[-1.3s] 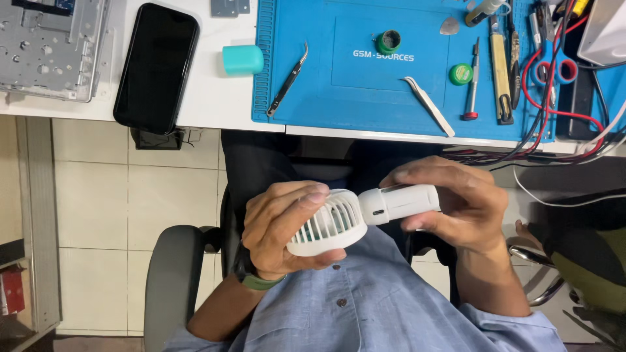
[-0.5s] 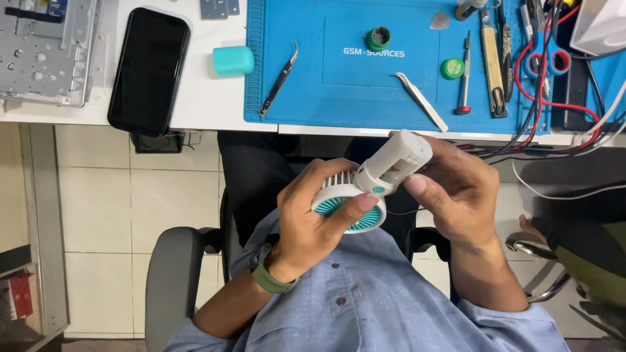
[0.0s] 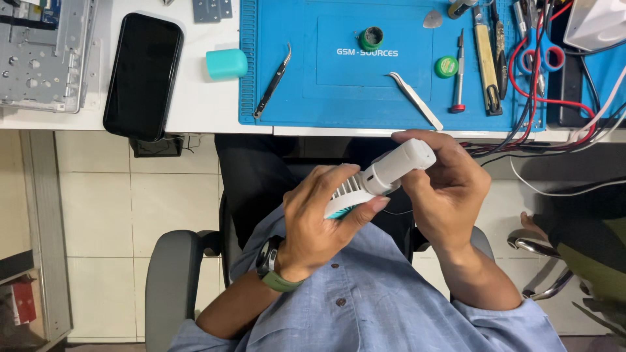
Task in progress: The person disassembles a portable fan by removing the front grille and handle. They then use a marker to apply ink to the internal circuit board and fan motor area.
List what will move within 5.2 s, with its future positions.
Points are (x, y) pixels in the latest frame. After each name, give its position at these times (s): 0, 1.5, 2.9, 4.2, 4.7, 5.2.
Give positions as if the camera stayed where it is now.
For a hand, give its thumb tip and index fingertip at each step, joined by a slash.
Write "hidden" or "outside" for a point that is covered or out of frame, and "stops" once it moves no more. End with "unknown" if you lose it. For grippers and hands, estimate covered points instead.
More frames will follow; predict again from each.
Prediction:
white and teal portable fan: (368, 184) (361, 173) (358, 226) (218, 207) (248, 185) (309, 195)
teal fan handle cover: (226, 64) (226, 64) (226, 64) (209, 64) (372, 153) (396, 151)
left hand: (384, 205)/(357, 171) (379, 203)/(371, 165) (344, 211)/(372, 183) (190, 200)/(195, 161) (221, 168)/(258, 149) (335, 237)/(308, 163)
right hand: (409, 170)/(411, 142) (381, 166)/(385, 128) (396, 192)/(392, 160) (227, 85)/(209, 48) (395, 173)/(373, 139) (402, 185)/(390, 137)

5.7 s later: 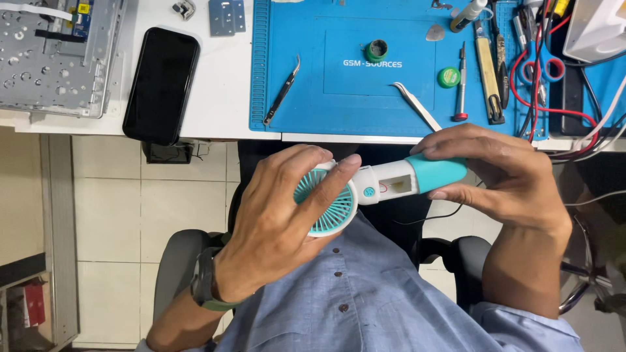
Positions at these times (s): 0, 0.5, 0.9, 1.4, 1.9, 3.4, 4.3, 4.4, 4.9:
white and teal portable fan: (350, 192) (332, 185) (298, 174) (344, 119) (393, 92) (349, 90) (340, 90) stops
teal fan handle cover: (437, 171) (437, 185) (379, 233) (431, 189) (429, 170) (402, 94) stops
left hand: (350, 202)/(352, 162) (354, 265)/(256, 127) (236, 216)/(283, 89) (357, 146)/(313, 63) (377, 121)/(350, 59) (356, 114)/(317, 82) (338, 120)/(319, 93) (329, 120)/(315, 95) (337, 159)/(350, 153)
right hand: (436, 206)/(433, 160) (427, 222)/(443, 166) (360, 258)/(393, 214) (409, 210)/(438, 180) (412, 185)/(413, 155) (618, 16)/outside (605, 55)/(605, 58) (605, 48)/(608, 55) (425, 157)/(426, 160)

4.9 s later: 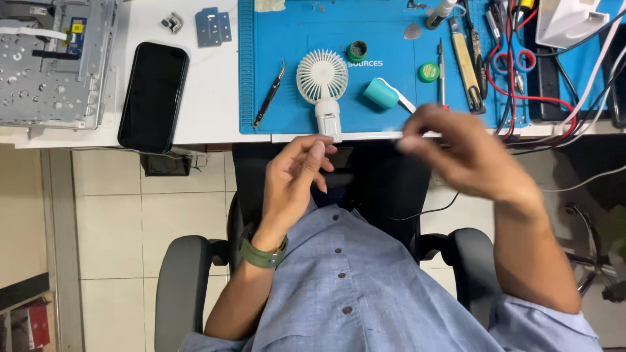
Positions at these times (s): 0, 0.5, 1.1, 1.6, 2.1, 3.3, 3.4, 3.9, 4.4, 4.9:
white and teal portable fan: (325, 89) (325, 89) (325, 89) (325, 89) (325, 89) (326, 90) (328, 89) (345, 71) (338, 79) (323, 90)
left hand: (321, 153)/(334, 148) (326, 149)/(326, 149) (318, 131)/(313, 139) (324, 131)/(316, 137) (335, 128)/(315, 135) (331, 128)/(318, 136) (331, 126)/(318, 132) (337, 127)/(321, 107) (330, 138)/(316, 109) (344, 152)/(336, 132)
right hand: (406, 148)/(408, 150) (338, 151)/(341, 149) (344, 132)/(342, 112) (344, 130)/(341, 113) (345, 130)/(339, 112) (342, 129)/(339, 106) (343, 129)/(339, 105) (344, 133)/(358, 98) (346, 139)/(357, 104) (347, 145)/(354, 115)

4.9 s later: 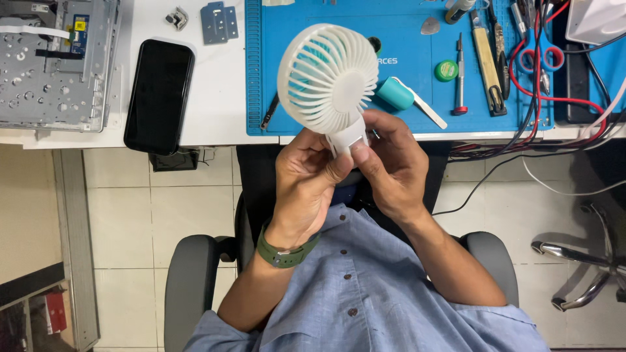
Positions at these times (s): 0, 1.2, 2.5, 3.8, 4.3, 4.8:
white and teal portable fan: (333, 93) (335, 103) (303, 130) (338, 122) (329, 146) (320, 129)
left hand: (355, 160)/(346, 139) (350, 178)/(354, 144) (345, 188)/(353, 149) (351, 170)/(354, 152) (351, 177)/(343, 159) (342, 168)/(341, 160)
right hand: (358, 152)/(366, 120) (377, 154)/(359, 141) (361, 193)/(377, 165) (363, 163)/(377, 150) (358, 158)/(374, 147) (354, 156)/(370, 148)

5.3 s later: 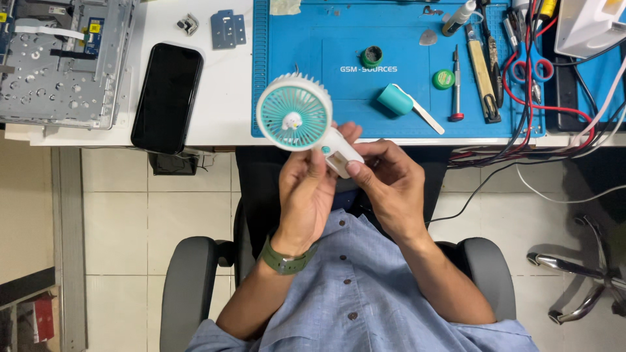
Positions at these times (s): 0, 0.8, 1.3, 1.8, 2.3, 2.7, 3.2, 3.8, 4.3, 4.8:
white and teal portable fan: (304, 125) (281, 107) (310, 138) (316, 153) (334, 136) (320, 123) (353, 123) (370, 148) (379, 152) (389, 172)
teal fan handle cover: (396, 100) (355, 168) (351, 181) (348, 187) (340, 186) (341, 177) (361, 184) (368, 206) (380, 213) (391, 236)
black charging cable: (469, 197) (469, 197) (469, 197) (469, 197) (469, 197) (469, 197) (416, 198) (386, 185) (437, 179) (406, 218)
left hand: (321, 155)/(335, 128) (285, 128)/(321, 99) (218, 170)/(256, 73) (280, 126)/(311, 111) (295, 113)/(350, 105) (320, 131)/(338, 107) (322, 119)/(387, 89) (332, 136)/(426, 142) (346, 141)/(395, 192) (362, 178)/(409, 201)
right hand: (342, 169)/(349, 153) (373, 176)/(362, 156) (362, 189)/(350, 164) (354, 195)/(341, 170) (380, 174)/(371, 191) (370, 227)/(379, 212) (428, 213)/(408, 204) (401, 198)/(400, 196) (455, 194)/(456, 202) (416, 231)/(420, 229)

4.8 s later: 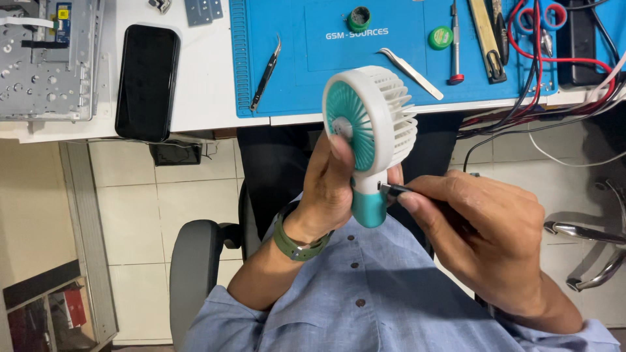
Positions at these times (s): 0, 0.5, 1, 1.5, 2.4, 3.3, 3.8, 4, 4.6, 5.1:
white and teal portable fan: (369, 140) (371, 143) (375, 146) (371, 143) (361, 130) (407, 109) (411, 110) (411, 112) (409, 121) (410, 126)
teal fan handle cover: (370, 209) (370, 206) (369, 209) (368, 207) (360, 194) (380, 168) (377, 165) (378, 167) (380, 169) (379, 175)
black charging cable: (395, 190) (399, 191) (406, 190) (394, 190) (390, 175) (420, 151) (423, 156) (421, 154) (417, 160) (426, 161)
left hand: (337, 148)/(395, 170) (360, 171)/(364, 119) (363, 178)/(363, 113) (364, 168)/(360, 119) (327, 153)/(362, 112) (402, 166)/(398, 125) (402, 167)/(395, 118) (402, 169)/(395, 123) (404, 172)/(395, 124) (409, 179)/(398, 132)
right hand: (404, 203)/(408, 201) (413, 210)/(422, 208) (413, 206)/(417, 196) (404, 202)/(407, 198) (381, 214)/(407, 172) (423, 164)/(428, 146) (423, 172)/(437, 159) (423, 172)/(436, 148) (429, 168)/(429, 169) (419, 173)/(418, 166)

